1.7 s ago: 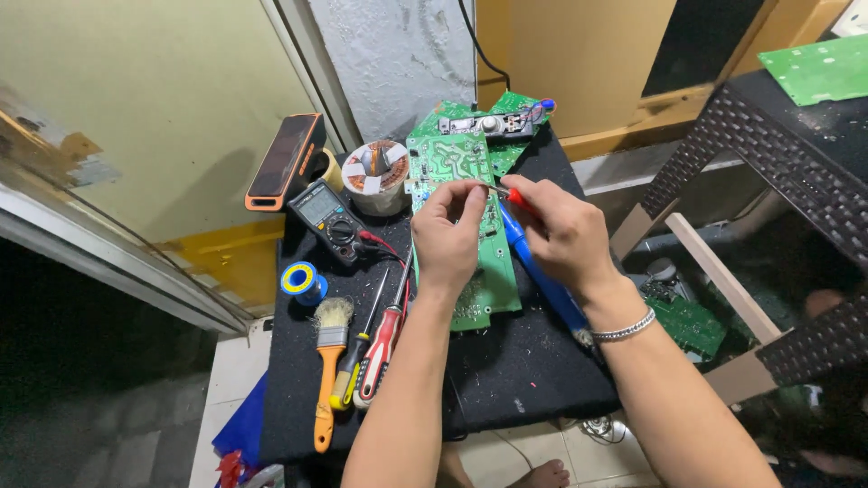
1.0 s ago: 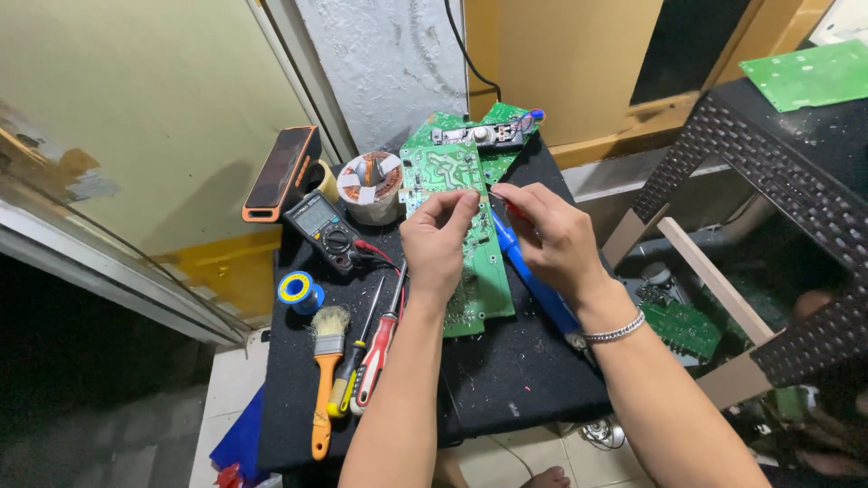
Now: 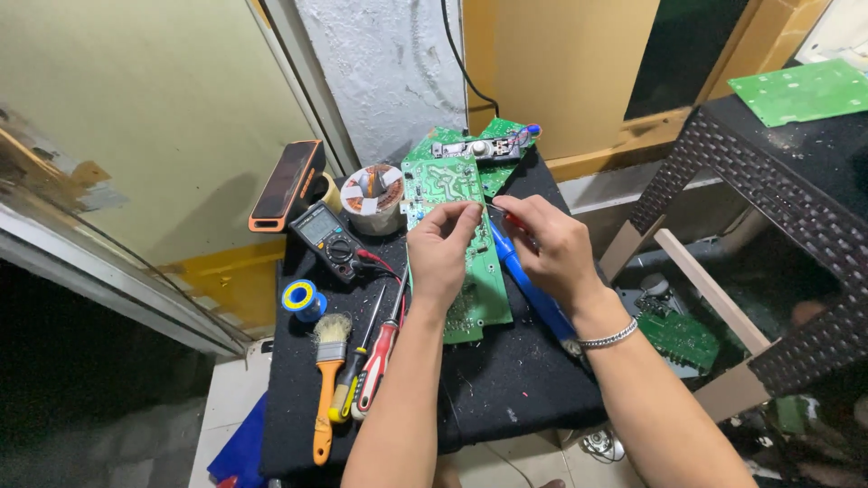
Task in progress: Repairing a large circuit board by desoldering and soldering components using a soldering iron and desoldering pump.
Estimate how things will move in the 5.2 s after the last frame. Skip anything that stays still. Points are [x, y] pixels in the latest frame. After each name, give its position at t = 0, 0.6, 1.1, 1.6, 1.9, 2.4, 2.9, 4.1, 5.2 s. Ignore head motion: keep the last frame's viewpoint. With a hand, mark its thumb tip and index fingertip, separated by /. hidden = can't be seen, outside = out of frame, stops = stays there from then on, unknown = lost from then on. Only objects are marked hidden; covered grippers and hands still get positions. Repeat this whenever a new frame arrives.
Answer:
red and white utility knife: [513, 220] [537, 204] [514, 224] [495, 219] [493, 221] [518, 219] [508, 228] [512, 226] [515, 214]
right hand: [508, 220]/[492, 202] [534, 205]/[518, 187] [505, 220]/[492, 203] [501, 220]/[489, 211] [500, 221]/[487, 210] [510, 215]/[497, 197] [499, 225]/[486, 210] [502, 224]/[492, 202] [510, 216]/[499, 187]

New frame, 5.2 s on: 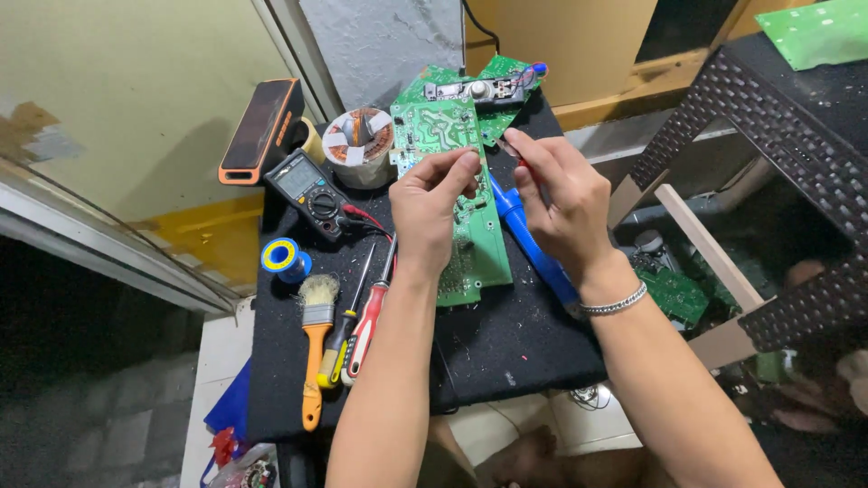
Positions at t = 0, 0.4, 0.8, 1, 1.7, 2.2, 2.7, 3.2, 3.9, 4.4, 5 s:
red and white utility knife: [523, 163] [502, 169] [522, 165] [508, 169] [517, 168] [504, 169] [519, 157] [518, 160] [517, 163] [513, 164] [548, 157]
tiny electronic component: [477, 152] [480, 153] [480, 152] [483, 155] [480, 154] [484, 160] [487, 160] [495, 164] stops
left hand: [475, 159]/[471, 150] [476, 158]/[472, 149] [476, 159]/[474, 150] [480, 162]/[475, 152] [473, 158]/[478, 153] [473, 156]/[484, 158] [478, 162]/[487, 163] [486, 164]/[494, 165] stops
right hand: [518, 165]/[506, 130] [505, 177]/[492, 151] [521, 167]/[505, 142] [510, 178]/[495, 155] [518, 173]/[501, 143] [509, 176]/[493, 155] [520, 163]/[515, 154] [515, 164]/[516, 157] [514, 164]/[515, 156] [516, 165]/[516, 158] [536, 157]/[535, 149]

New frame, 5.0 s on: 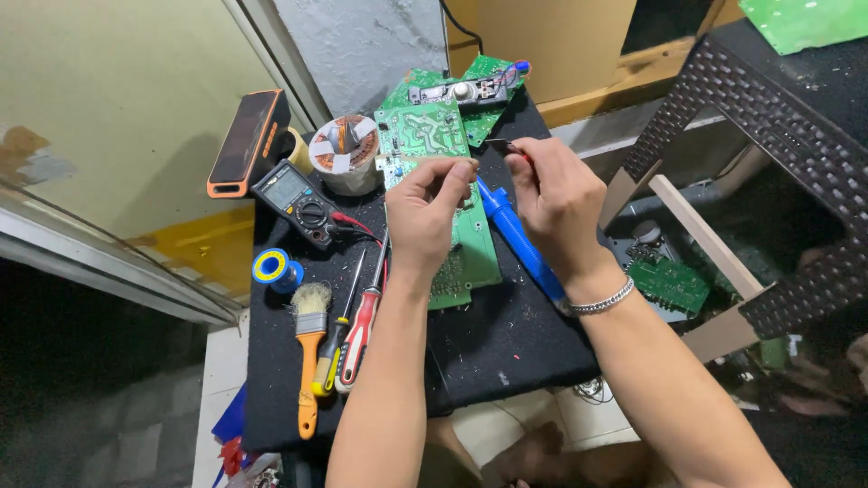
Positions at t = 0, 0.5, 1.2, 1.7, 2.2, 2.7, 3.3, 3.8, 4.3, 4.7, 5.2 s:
red and white utility knife: [521, 153] [510, 156] [499, 166] stops
left hand: [464, 167]/[472, 164] [480, 174]/[473, 165] stops
right hand: [508, 154]/[508, 146] [513, 157]/[507, 145] [505, 167]/[494, 153] [500, 169]/[494, 157] stops

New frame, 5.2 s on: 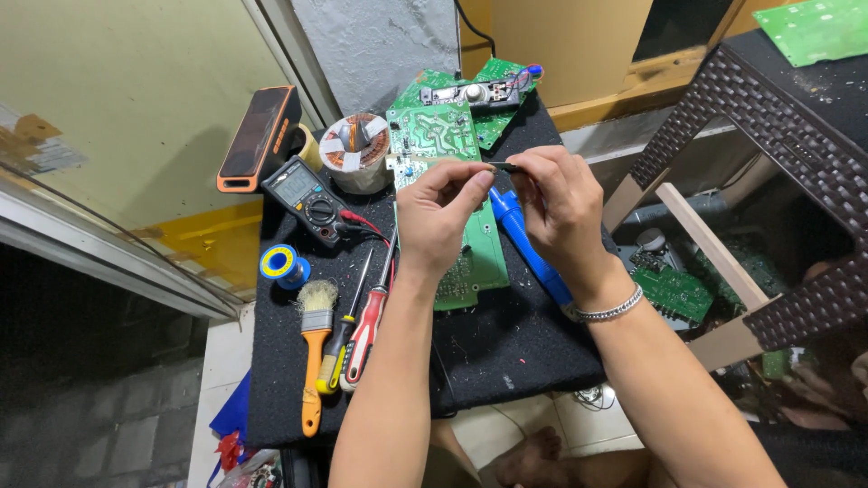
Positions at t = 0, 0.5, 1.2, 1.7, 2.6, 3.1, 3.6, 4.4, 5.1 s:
red and white utility knife: [513, 169] [510, 168] [526, 177] [512, 169] [507, 169] [504, 168] [500, 168] [501, 157] [532, 165]
left hand: [489, 174]/[489, 166] [488, 174]/[489, 166] [489, 174]/[490, 167] [488, 174]/[489, 166] [486, 175]/[480, 165] [483, 173]/[480, 163] [480, 174]/[478, 160] stops
right hand: [513, 172]/[508, 158] [513, 171]/[507, 161] [512, 174]/[505, 165] [512, 168]/[509, 158] [510, 170]/[506, 158] [507, 170]/[503, 158] [505, 172]/[498, 158] [507, 163]/[503, 152] [522, 153]/[520, 142]

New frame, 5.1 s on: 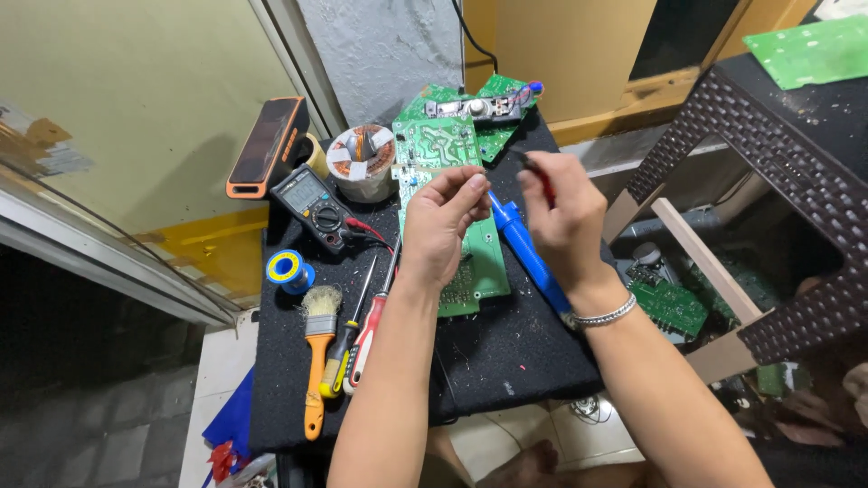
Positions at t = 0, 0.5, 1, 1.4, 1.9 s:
red and white utility knife: [540, 178] [542, 172] [550, 210] [541, 222] [554, 216]
left hand: [481, 178]/[481, 170] [445, 165]/[448, 163] [476, 166]/[474, 175] [490, 181]/[492, 182] [481, 178]/[482, 179]
right hand: [528, 168]/[527, 157] [529, 191]/[543, 159] [539, 206]/[543, 195] [545, 203]/[542, 198] [673, 271]/[661, 272]

